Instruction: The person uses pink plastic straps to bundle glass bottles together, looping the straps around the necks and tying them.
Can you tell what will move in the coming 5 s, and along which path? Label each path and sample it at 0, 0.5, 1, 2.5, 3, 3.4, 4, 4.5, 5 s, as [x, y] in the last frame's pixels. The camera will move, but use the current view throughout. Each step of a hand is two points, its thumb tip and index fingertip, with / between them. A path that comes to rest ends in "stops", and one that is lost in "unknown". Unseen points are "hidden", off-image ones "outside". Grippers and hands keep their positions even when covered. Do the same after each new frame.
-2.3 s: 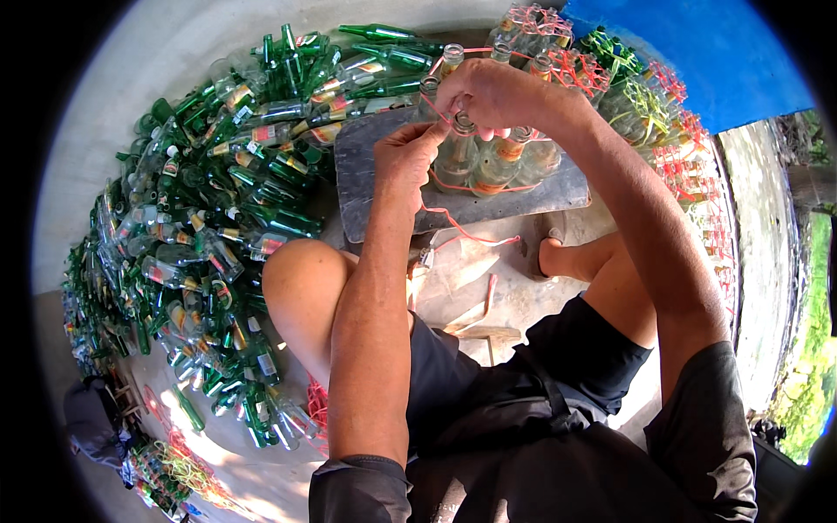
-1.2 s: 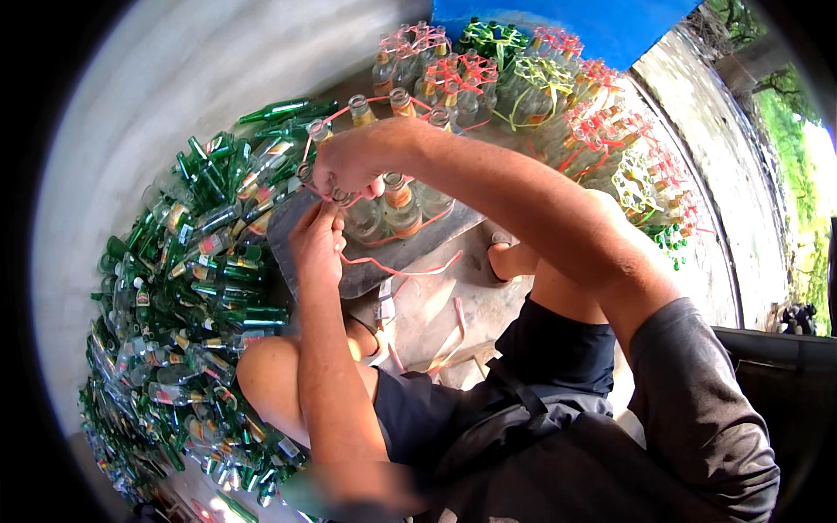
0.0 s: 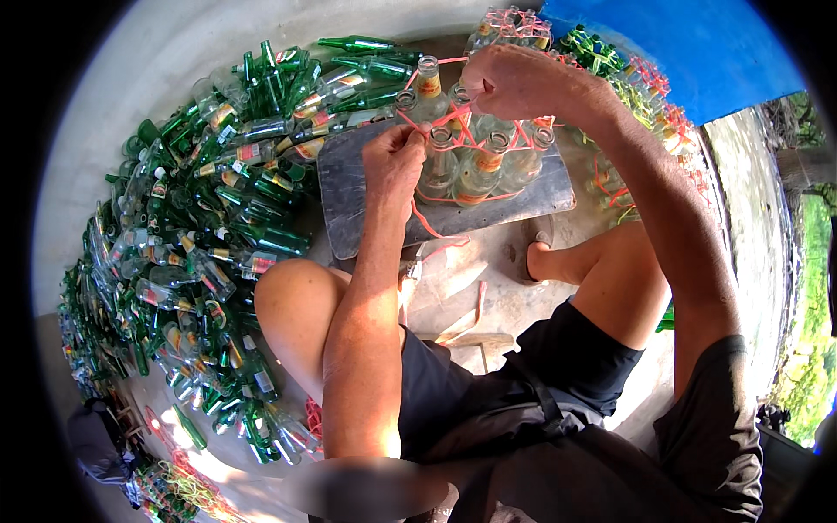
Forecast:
bundle of clear glass bottles: [476, 141] [476, 141] [476, 141] [479, 133] [491, 135] [500, 137] [500, 139] [522, 127] [514, 122]
pink plastic strap: [424, 222] [424, 229] [428, 226] [405, 210] [448, 235] [446, 238] [434, 231] [414, 236] [413, 204]
left hand: [421, 130]/[430, 132] [427, 132]/[434, 138] [428, 129]/[436, 133] [403, 129]/[401, 96] [452, 169]/[442, 137] [453, 167]/[440, 138] [447, 160]/[444, 143] [437, 140]/[422, 139] [435, 122]/[418, 121]
right hand: [490, 97]/[493, 97] [497, 85]/[496, 87] [484, 72]/[490, 75] [532, 147]/[538, 121] [548, 106]/[534, 77] [524, 163]/[524, 136] [504, 171]/[507, 147] [496, 166]/[500, 148] [483, 154]/[488, 143]

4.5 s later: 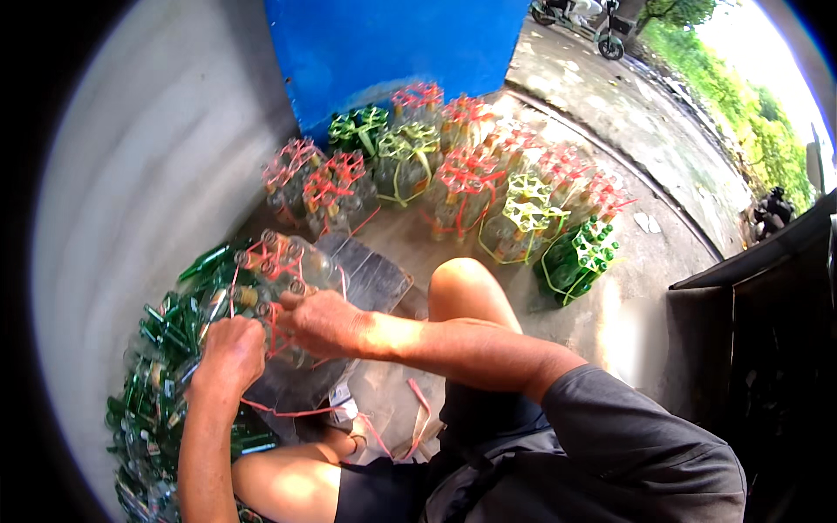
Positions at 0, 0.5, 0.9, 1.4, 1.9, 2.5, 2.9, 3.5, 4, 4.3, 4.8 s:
bundle of clear glass bottles: [290, 294] [281, 298] [280, 309] [279, 313] [275, 320] [280, 326] stops
pink plastic strap: [290, 413] [273, 396] [274, 403] [291, 437] [294, 428] [297, 420] [299, 417] [295, 411] [293, 408] [295, 413] [299, 413]
left hand: [257, 345]/[249, 351] [245, 337]/[237, 344] [255, 337]/[249, 335] [252, 342]/[253, 343] [259, 346]/[265, 349] [259, 337]/[266, 344] [261, 334]/[270, 346] [262, 331]/[270, 344] [260, 330]/[267, 335] [259, 331]/[264, 331] [260, 331]/[267, 328]
right hand: [296, 335]/[290, 321] [281, 337]/[279, 326] [296, 339]/[286, 328] [297, 336]/[284, 321] [280, 316]/[270, 305] [256, 310]/[249, 316] [264, 319]/[258, 332] [273, 329]/[267, 331] [269, 312]/[266, 304] [268, 300]/[267, 289] [276, 279]/[280, 269]

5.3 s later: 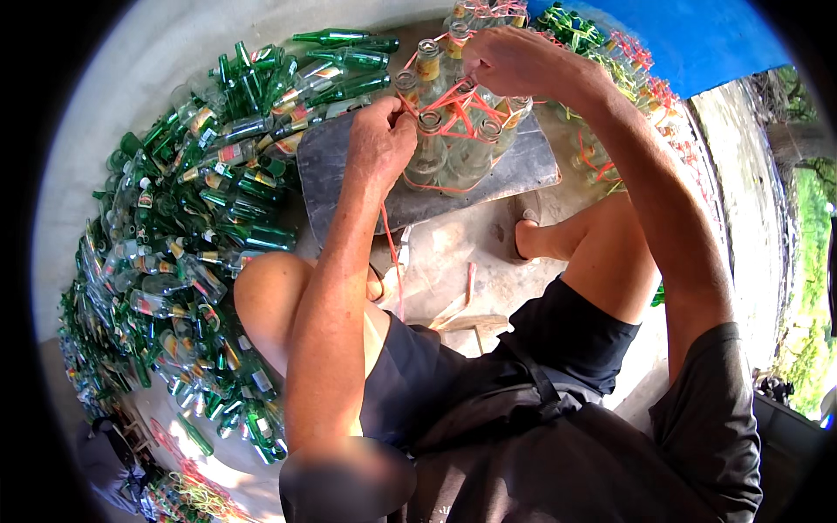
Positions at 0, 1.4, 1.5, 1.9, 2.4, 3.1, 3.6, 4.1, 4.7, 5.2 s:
bundle of clear glass bottles: [459, 115] [459, 113] [459, 113] [458, 111] [462, 105] [458, 98] [458, 96] [461, 111] [472, 109] [462, 107]
pink plastic strap: [388, 235] [371, 221] [371, 221] [370, 217] [398, 228] [403, 254] [406, 254] [404, 243] [421, 205] [392, 198]
left hand: [408, 116]/[413, 115] [389, 100]/[401, 70] [389, 100]/[401, 70] [392, 103]/[402, 78] [429, 133]/[425, 108] [438, 138]/[432, 114] [438, 138]/[432, 112] [433, 118]/[425, 109] [456, 98]/[451, 95] [426, 94]/[429, 96]
right hand: [486, 65]/[481, 69] [472, 148]/[483, 124] [472, 150]/[483, 126] [476, 148]/[485, 122] [515, 111]/[504, 83] [491, 134]/[491, 108] [491, 131]/[491, 105] [487, 125]/[488, 102] [499, 129]/[493, 110] [500, 129]/[492, 108]

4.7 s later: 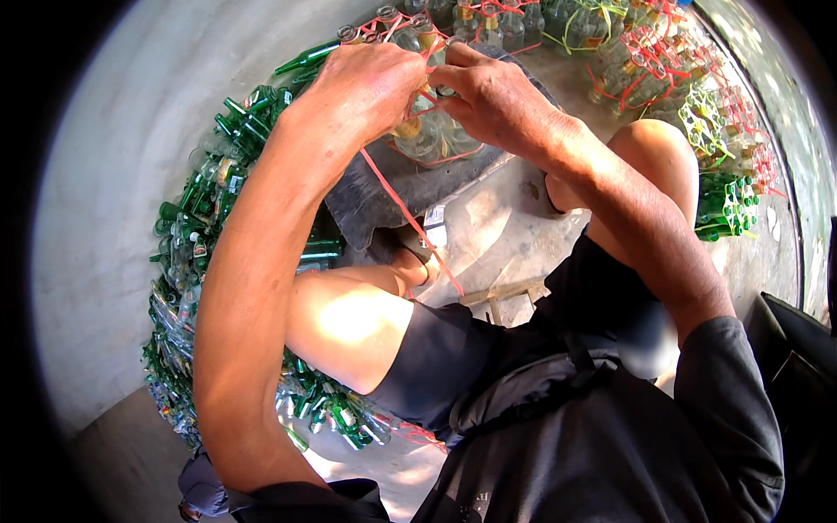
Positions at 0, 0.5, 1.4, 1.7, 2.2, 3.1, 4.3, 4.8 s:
bundle of clear glass bottles: [422, 92] [413, 94] [403, 94] stops
pink plastic strap: [398, 203] [382, 199] [406, 210] [408, 204] [419, 225] [407, 241] [402, 254] [411, 252]
left hand: [393, 93]/[388, 91] [376, 96]/[382, 95] [383, 122]/[383, 122] [388, 117]/[388, 117] [396, 111]/[399, 123] [393, 109]/[399, 108] [387, 113]/[386, 112] [388, 110]/[392, 110]
right hand: [449, 102]/[435, 87] [450, 102]/[430, 87] [445, 101]/[438, 81] [413, 77]/[391, 79] [413, 89]/[389, 108] [418, 69]/[412, 62] [423, 70]/[432, 54] [426, 42]/[438, 38]

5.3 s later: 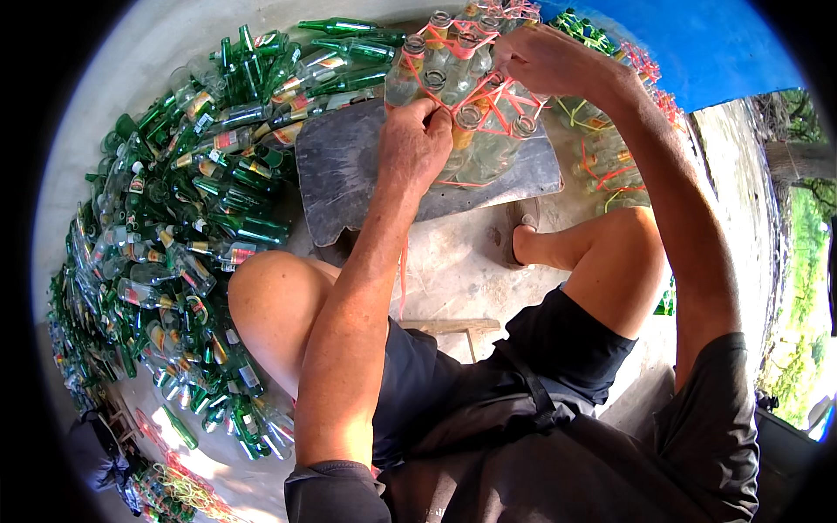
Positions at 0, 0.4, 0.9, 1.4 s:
pink plastic strap: [403, 264] [403, 279] [394, 250] [389, 232]
left hand: [445, 113]/[443, 116] [439, 115]/[430, 100] [422, 107]/[423, 72] [418, 101]/[419, 69]
right hand: [511, 63]/[506, 63] [502, 63]/[499, 68] [522, 82]/[516, 81] [505, 143]/[514, 110]

